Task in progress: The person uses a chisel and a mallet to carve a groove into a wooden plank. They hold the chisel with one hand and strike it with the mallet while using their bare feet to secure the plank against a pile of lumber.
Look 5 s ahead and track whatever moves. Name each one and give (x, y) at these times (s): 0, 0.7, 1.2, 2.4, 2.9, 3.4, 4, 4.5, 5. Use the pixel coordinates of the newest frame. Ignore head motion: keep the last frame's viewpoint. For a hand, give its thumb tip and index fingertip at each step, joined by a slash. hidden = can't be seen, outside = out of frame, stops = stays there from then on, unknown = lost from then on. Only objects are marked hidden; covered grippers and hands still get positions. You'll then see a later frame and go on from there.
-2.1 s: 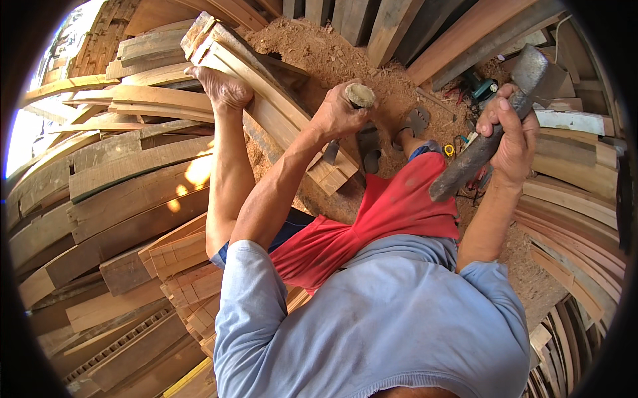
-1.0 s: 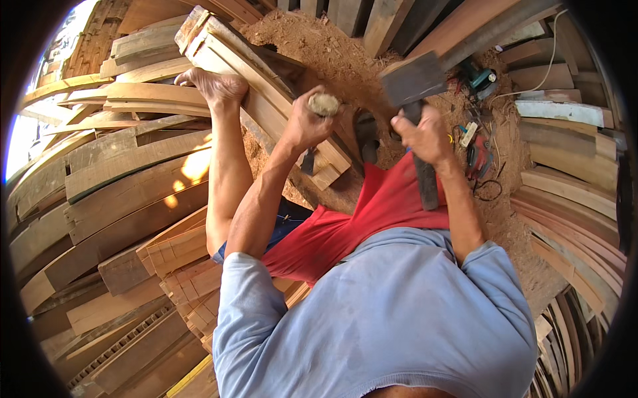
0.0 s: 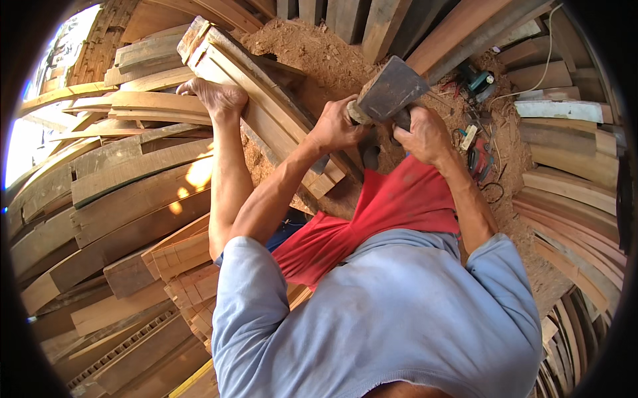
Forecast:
wood chisel with worn handle: (347, 119) (326, 150) (340, 132) (396, 169) (427, 178) (458, 193) (469, 201) (437, 181) (434, 141)
square-headed mallet with dark handle: (399, 104) (432, 102) (429, 100) (398, 140) (437, 148) (475, 169) (487, 177) (448, 145) (440, 111)
grooved light wooden plank: (269, 115) (269, 115) (269, 115) (269, 115) (269, 115) (235, 90) (244, 129) (248, 120) (250, 120)
left hand: (373, 126)/(365, 115) (348, 140)/(340, 137) (362, 128)/(355, 123) (405, 196)/(409, 174) (198, 233)/(186, 236) (320, 184)/(313, 176) (289, 197)/(278, 190) (294, 196)/(268, 195) (304, 190)/(283, 186)
right hand: (399, 123)/(403, 114) (407, 111)/(412, 113) (399, 112)/(404, 107) (394, 142)/(389, 137) (428, 148)/(426, 142) (470, 167)/(460, 165) (480, 172)/(471, 171) (437, 151)/(435, 144) (431, 114)/(430, 117)

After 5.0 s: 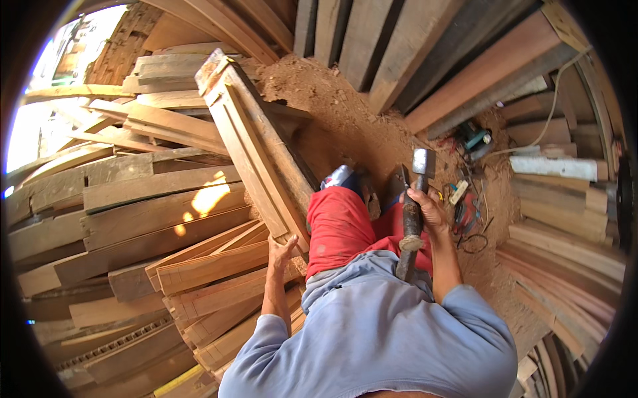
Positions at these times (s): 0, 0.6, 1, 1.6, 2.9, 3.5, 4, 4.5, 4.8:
wood chisel with worn handle: (411, 214) (427, 143) (302, 177) (257, 197) (300, 310) (310, 302) (308, 302) (311, 298) (303, 303)
square-headed mallet with dark handle: (421, 187) (419, 111) (272, 153) (238, 206) (209, 298) (203, 317) (201, 317) (194, 316) (265, 300)
grooved light wooden plank: (255, 164) (262, 166) (294, 187) (314, 201) (299, 217) stops
left hand: (296, 234)/(279, 226) (317, 228)/(276, 227) (350, 253)/(308, 252) (351, 229)/(318, 236) (285, 309)/(287, 312) (295, 301)/(297, 305) (293, 298)/(295, 302) (296, 294)/(297, 298) (290, 295)/(290, 300)
right hand: (411, 191)/(412, 191) (410, 119)/(414, 122) (272, 171)/(283, 167) (243, 216)/(249, 207) (224, 307)/(225, 297) (216, 326)/(216, 317) (212, 325)/(213, 316) (207, 323)/(206, 316) (265, 298)/(262, 292)

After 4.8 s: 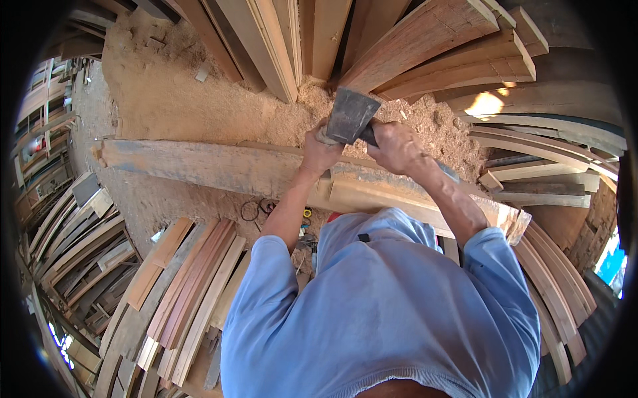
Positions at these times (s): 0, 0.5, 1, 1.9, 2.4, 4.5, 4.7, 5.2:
wood chisel with worn handle: (326, 147) (325, 148) (311, 153) (317, 170) stops
square-headed mallet with dark handle: (367, 127) (377, 80) (413, 54) (336, 132) (339, 98) (421, 77) (367, 95) (368, 55)
left hand: (344, 137)/(338, 131) (341, 137)/(335, 130) (320, 131)/(312, 129) (331, 145)/(320, 143) (323, 150)/(317, 151) (323, 148)/(315, 150) (325, 153)/(318, 154) (324, 157)/(320, 153)
right hand: (371, 141)/(379, 134) (366, 95)/(368, 92) (383, 67)/(399, 71) (346, 139)/(352, 129) (332, 119)/(342, 114) (389, 102)/(401, 91) (356, 126)/(365, 122) (334, 84)/(341, 82)

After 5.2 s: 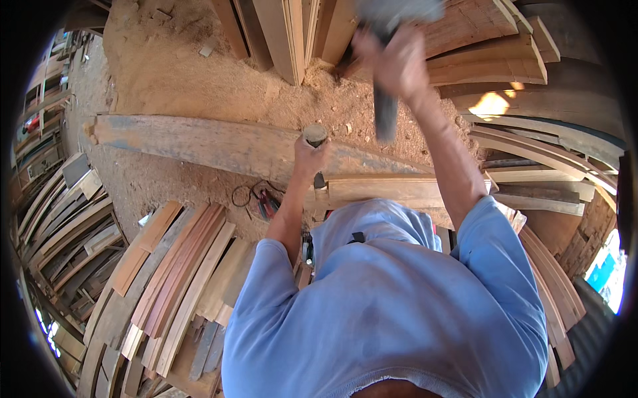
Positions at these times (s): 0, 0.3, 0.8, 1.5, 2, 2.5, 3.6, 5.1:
wood chisel with worn handle: (317, 155) (313, 163) (310, 167) (331, 153) (304, 174) (330, 140) (325, 156) (334, 175)
square-headed mallet with dark handle: (391, 38) (353, 86) (377, 120) (434, 181) (428, 163) (430, 127) (429, 42) (363, 117)
left hand: (329, 141)/(324, 137) (323, 146)/(318, 143) (320, 146)/(313, 143) (351, 140)/(347, 138) (328, 175)/(332, 162) (346, 118)/(337, 118) (341, 143)/(337, 141) (345, 155)/(340, 155)
right hand: (354, 62)/(360, 62) (346, 102)/(355, 91) (378, 135)/(381, 126) (428, 192)/(437, 183) (422, 174)/(426, 170) (414, 137)/(418, 137) (389, 44)/(400, 51) (361, 135)/(370, 128)

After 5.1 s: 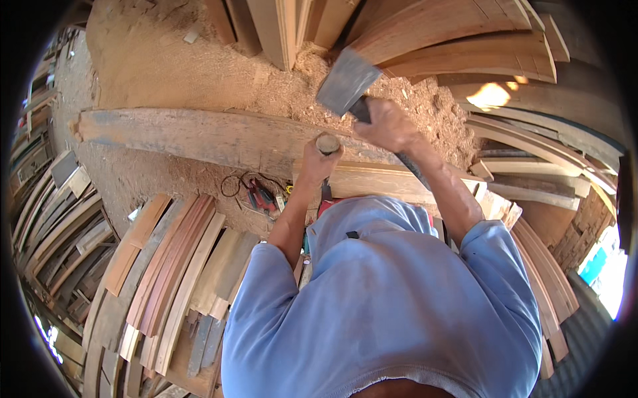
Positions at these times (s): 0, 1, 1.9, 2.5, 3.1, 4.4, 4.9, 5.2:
wood chisel with worn handle: (327, 165) (306, 134) (304, 135) (310, 136) (304, 144) (314, 179) (302, 150) (304, 151)
square-headed mallet with dark handle: (361, 104) (419, 59) (400, 58) (375, 39) (365, 62) (341, 90) (395, 42) (379, 49)
left hand: (339, 144)/(334, 144) (322, 109)/(312, 113) (321, 112)/(311, 113) (326, 115)/(318, 114) (316, 119)/(307, 120) (326, 164)/(319, 165) (317, 127)/(308, 130) (320, 131)/(314, 132)
right hand: (359, 124)/(369, 116) (387, 74)/(402, 72) (372, 75)/(379, 61) (351, 61)/(359, 54) (359, 87)/(367, 68) (347, 113)/(357, 103) (366, 66)/(374, 48) (352, 76)/(360, 65)

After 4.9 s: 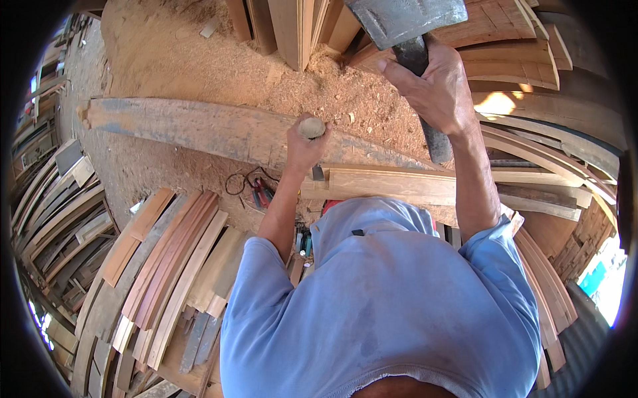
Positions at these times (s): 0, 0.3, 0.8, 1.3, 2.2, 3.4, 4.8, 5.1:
wood chisel with worn handle: (314, 147) (316, 149) (321, 147) (318, 143) (292, 129) (442, 258) (363, 263) (353, 263)
square-headed mallet with dark handle: (411, 45) (395, 51) (365, 75) (359, 69) (424, 165) (462, 242) (386, 264) (376, 268)
grooved light wooden plank: (392, 185) (392, 185) (392, 185) (392, 185) (392, 185) (392, 185) (423, 183) (423, 180)
left hand: (329, 125)/(320, 128) (333, 130)/(326, 130) (335, 129)/(332, 125) (329, 122)/(323, 119) (311, 132)/(302, 123) outside (385, 182)/(415, 156) (381, 180)/(414, 151)
right hand: (384, 65)/(391, 50) (370, 74)/(377, 65) (356, 101)/(365, 93) (356, 90)/(365, 79) (420, 180)/(428, 167) (453, 245)/(451, 239) (384, 261)/(378, 254) (372, 263)/(368, 257)

